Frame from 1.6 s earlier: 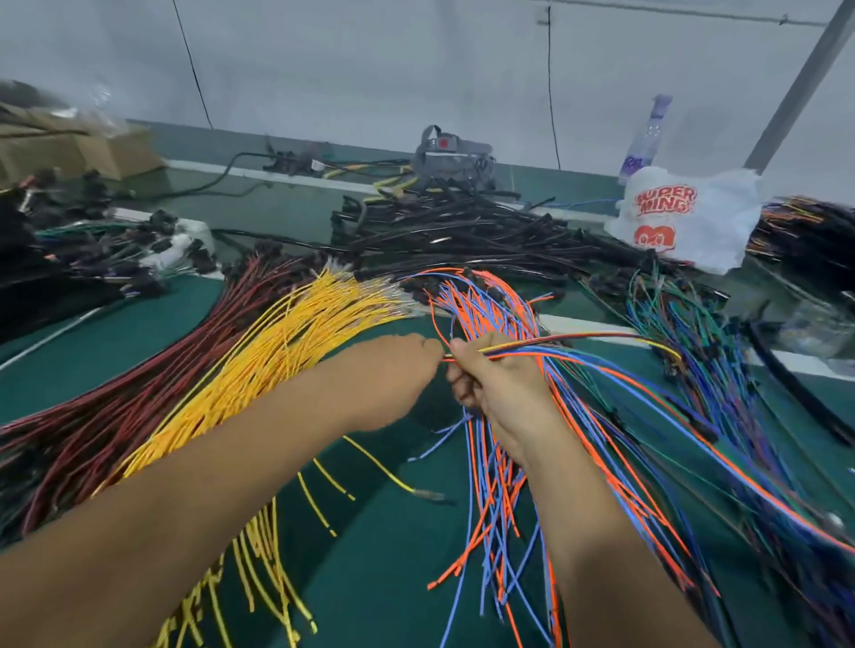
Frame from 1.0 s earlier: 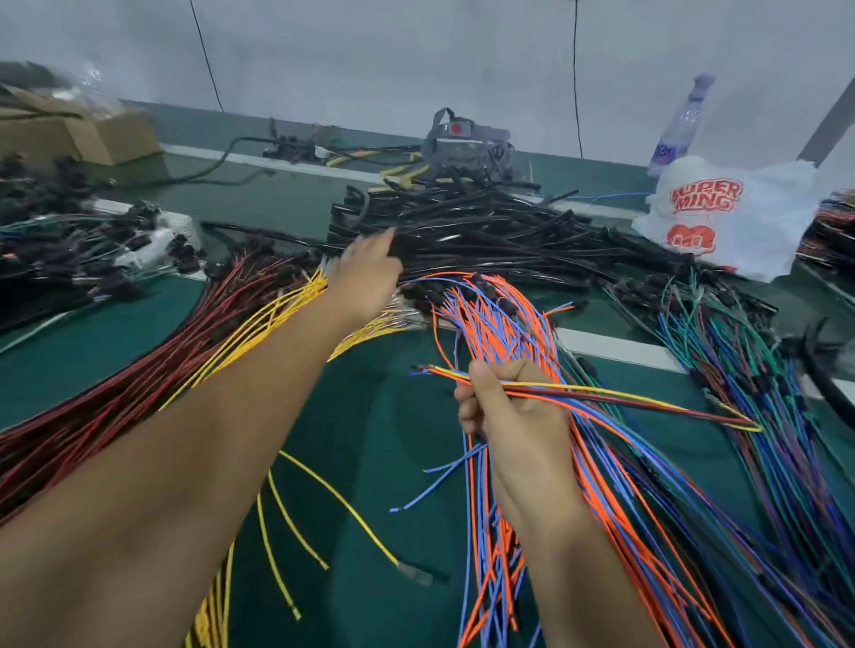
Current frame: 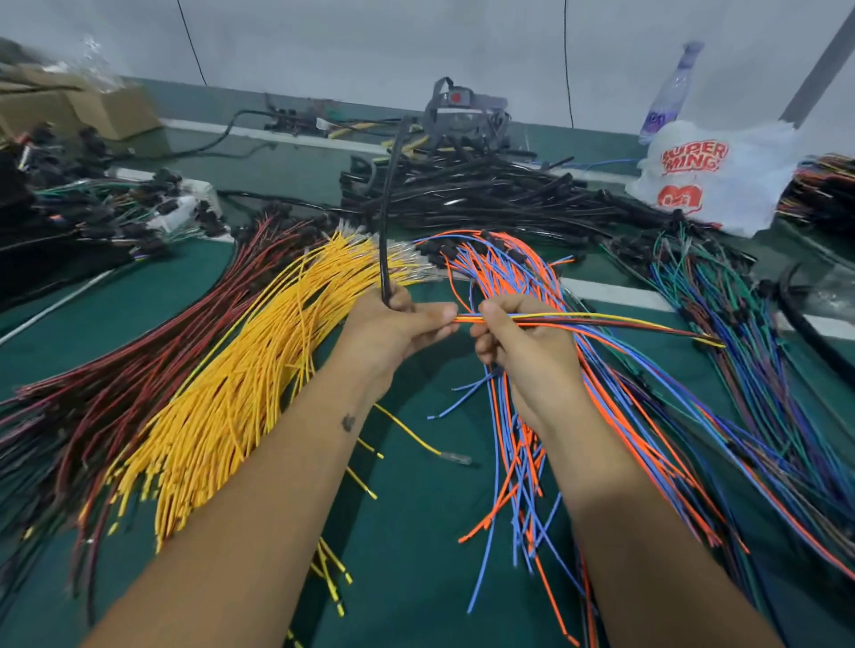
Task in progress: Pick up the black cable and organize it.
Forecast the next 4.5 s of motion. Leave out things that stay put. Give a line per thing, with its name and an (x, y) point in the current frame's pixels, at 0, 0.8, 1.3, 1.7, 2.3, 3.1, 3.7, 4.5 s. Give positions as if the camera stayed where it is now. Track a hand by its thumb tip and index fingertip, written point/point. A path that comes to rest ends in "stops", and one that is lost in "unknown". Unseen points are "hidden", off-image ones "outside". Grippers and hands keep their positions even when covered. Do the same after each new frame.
multicolored wire bundle with connectors: (581, 325) (582, 326) (592, 327) (597, 329) stops
black cable sleeve: (385, 220) (389, 256) (359, 231) (321, 295) (308, 305) (303, 308) (308, 313) (317, 309)
left hand: (451, 316)/(400, 304) (417, 290)/(427, 294) (417, 291)/(443, 281) (451, 312)/(458, 299) (434, 289)/(444, 292) (437, 289)/(439, 288) (453, 299)/(447, 282) (453, 294)/(460, 298)
right hand: (484, 304)/(482, 309) (483, 307)/(483, 307) (485, 306)/(485, 306) (481, 297)/(478, 294) (499, 295)/(496, 292) (490, 300)/(493, 300) (498, 298)/(502, 298) (498, 297)/(505, 298)

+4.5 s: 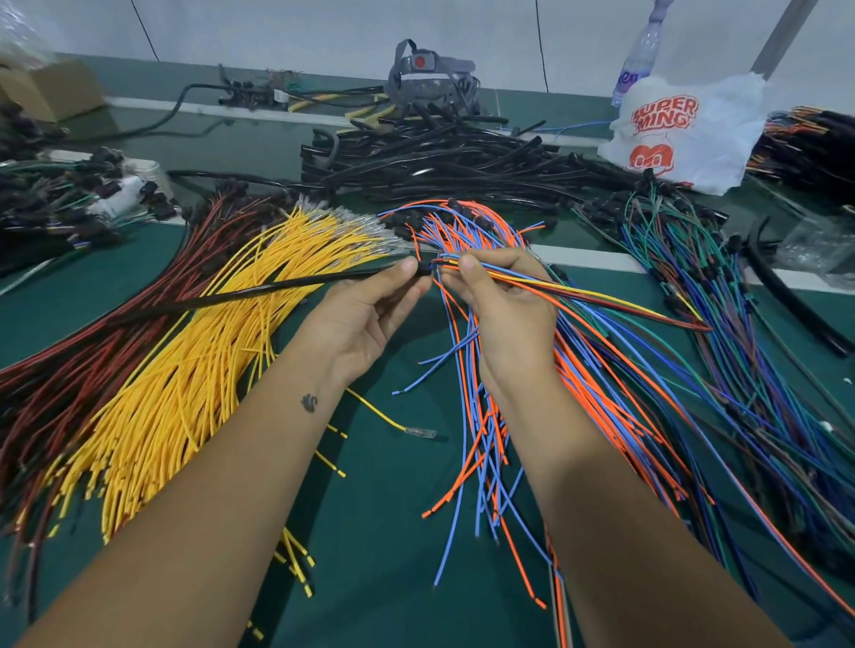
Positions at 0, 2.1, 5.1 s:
left hand: (414, 264)/(420, 267) (425, 288)/(428, 274) (419, 275)/(421, 266)
right hand: (461, 265)/(467, 265) (506, 240)/(467, 288) (517, 252)/(507, 282)

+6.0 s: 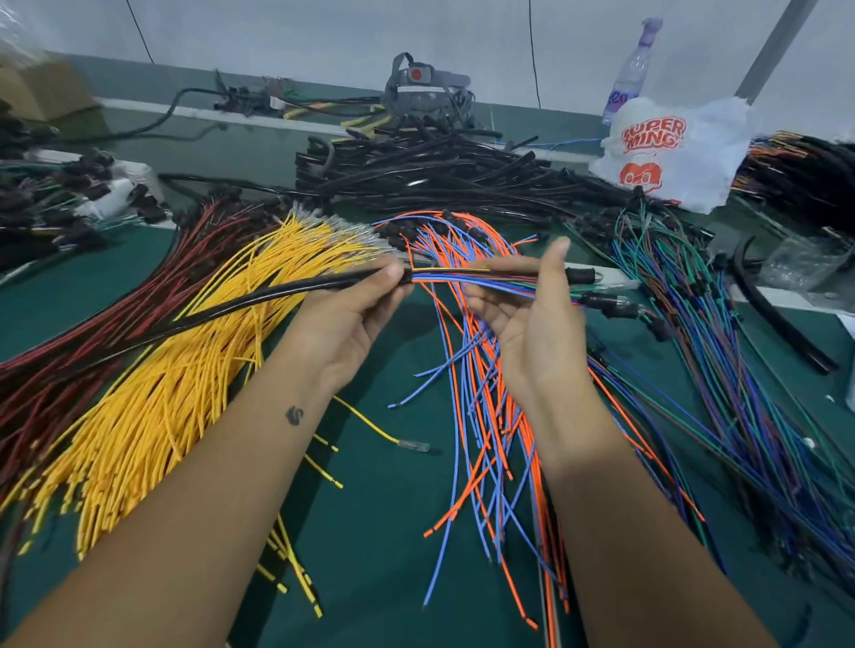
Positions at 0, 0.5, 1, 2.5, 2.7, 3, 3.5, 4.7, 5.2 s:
multicolored wire bundle with connectors: (494, 281) (483, 293) (498, 298) (487, 301) (488, 301) (486, 303) (485, 308) (462, 294) (474, 301)
black cable sleeve: (234, 306) (273, 302) (272, 305) (239, 379) (240, 380) (238, 381) (238, 367) (218, 381) (231, 374)
left hand: (397, 270)/(400, 262) (439, 289)/(445, 281) (438, 294)/(443, 279) (431, 318)/(408, 329) (430, 317)/(408, 329) (428, 318)/(404, 330) (423, 313)/(416, 313) (408, 301)/(405, 297) (435, 309)/(450, 290)
right hand: (550, 239)/(486, 270) (506, 243)/(455, 257) (539, 250)/(508, 255) unknown

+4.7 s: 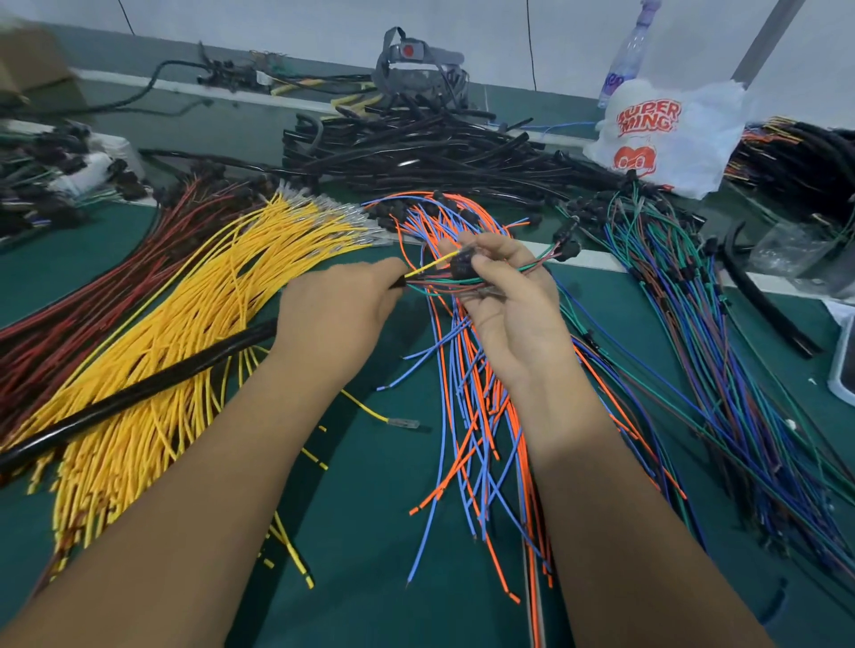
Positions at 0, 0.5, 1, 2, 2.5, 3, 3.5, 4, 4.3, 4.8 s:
multicolored wire bundle with connectors: (452, 274) (463, 281) (461, 273) (461, 277) (462, 279) (465, 282) (464, 282) (454, 271) (446, 283) (440, 288)
black cable sleeve: (200, 361) (212, 353) (209, 363) (211, 368) (210, 371) (212, 369) (213, 360) (214, 365) (196, 336) (195, 343)
left hand: (396, 282)/(393, 277) (424, 289)/(439, 270) (416, 278)/(419, 285) (424, 272)/(440, 269) (420, 283)/(426, 288) (436, 288)/(452, 278) (431, 300)/(381, 314) (429, 284)/(404, 297) (423, 311)/(377, 310) (429, 310)/(369, 329)
right hand: (466, 266)/(472, 244) (471, 259)/(476, 253) (471, 255)/(475, 249) (452, 260)/(458, 247) (446, 263)/(453, 240) (478, 238)/(469, 245) (501, 234)/(446, 251) (466, 237)/(454, 244) (450, 250)/(454, 272) (452, 243)/(456, 283)

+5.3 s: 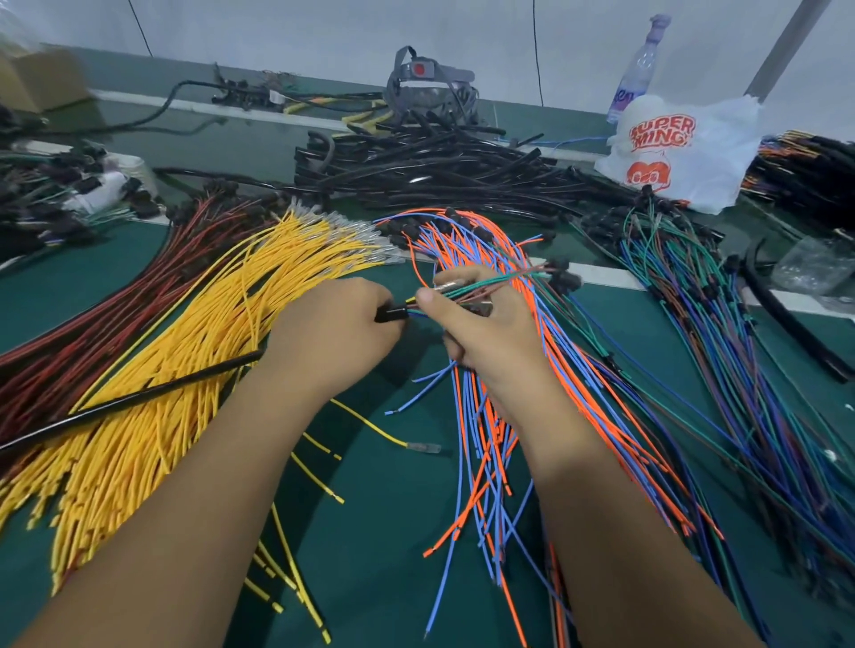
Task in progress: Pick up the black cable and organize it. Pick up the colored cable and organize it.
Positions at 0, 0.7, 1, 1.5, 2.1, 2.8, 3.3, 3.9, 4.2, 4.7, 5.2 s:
multicolored wire bundle with connectors: (457, 295) (463, 291) (457, 298) (447, 271) (447, 283) hidden hidden hidden hidden hidden hidden
black cable sleeve: (200, 374) (213, 375) (211, 373) (209, 379) (199, 398) hidden hidden hidden hidden hidden hidden
red, black, yellow and blue wire bundle: hidden hidden hidden hidden hidden hidden (137, 325) (122, 315) (214, 317) (416, 343) (458, 448)
left hand: (395, 306)/(370, 332) (412, 313)/(381, 333) (427, 317)/(409, 323) (415, 293)/(411, 317) (417, 311)/(420, 291) outside (145, 249)/(151, 264) (258, 275)/(250, 271) (214, 231)/(211, 244) (67, 218)/(68, 226) (301, 284)/(283, 278)
right hand: (419, 292)/(432, 290) (415, 307)/(411, 306) (447, 272)/(434, 289) (460, 281)/(457, 285) (468, 291)/(464, 286) (298, 338)/(296, 342) (286, 345)/(286, 345) (270, 219)/(240, 241) (335, 237)/(302, 239) (536, 178)/(521, 178) (410, 266)/(391, 283)

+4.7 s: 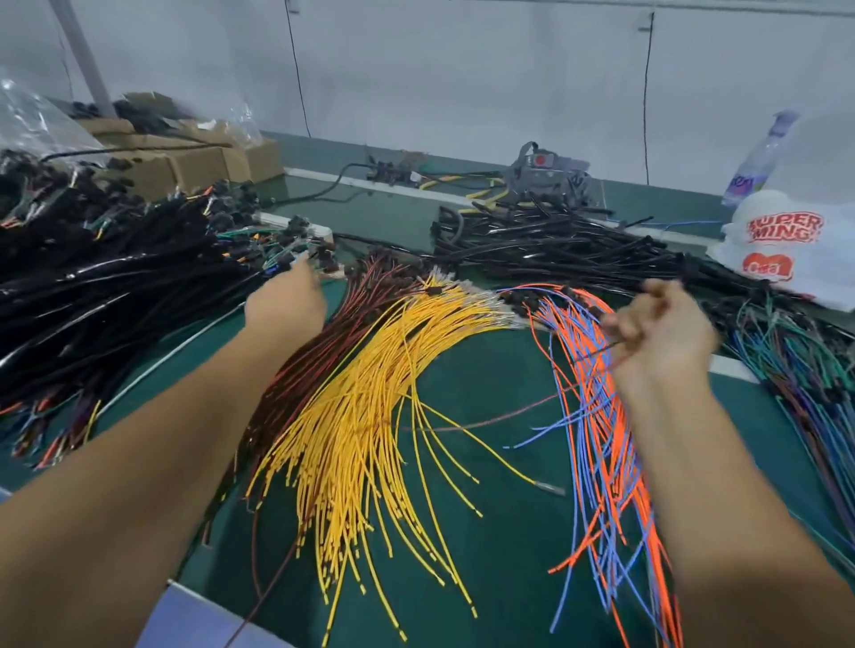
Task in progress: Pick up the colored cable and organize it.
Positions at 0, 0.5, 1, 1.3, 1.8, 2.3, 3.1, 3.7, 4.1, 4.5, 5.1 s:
red, black, yellow and blue wire bundle: (541, 401) (572, 495) (552, 487) (535, 457) (543, 411) (536, 429) (597, 414) (487, 447) (485, 432) (487, 429) (482, 417)
left hand: (305, 278)/(299, 281) (444, 339)/(429, 332) (420, 332)/(417, 347) (503, 328)/(504, 340) (547, 361)/(574, 367) (547, 357)/(563, 378) (594, 347)/(625, 348) (496, 332)/(511, 351) (457, 328)/(468, 349) (469, 329)/(483, 350) (463, 327)/(476, 337)
right hand: (659, 283)/(648, 286) (541, 338)/(528, 351) (535, 364)/(514, 370) (527, 328)/(511, 321) (544, 328)/(522, 332) (684, 410)/(701, 423) (626, 345)/(601, 339) (613, 344)/(603, 350) (637, 355)/(642, 382) (632, 334)/(635, 330) (533, 412)/(547, 422)

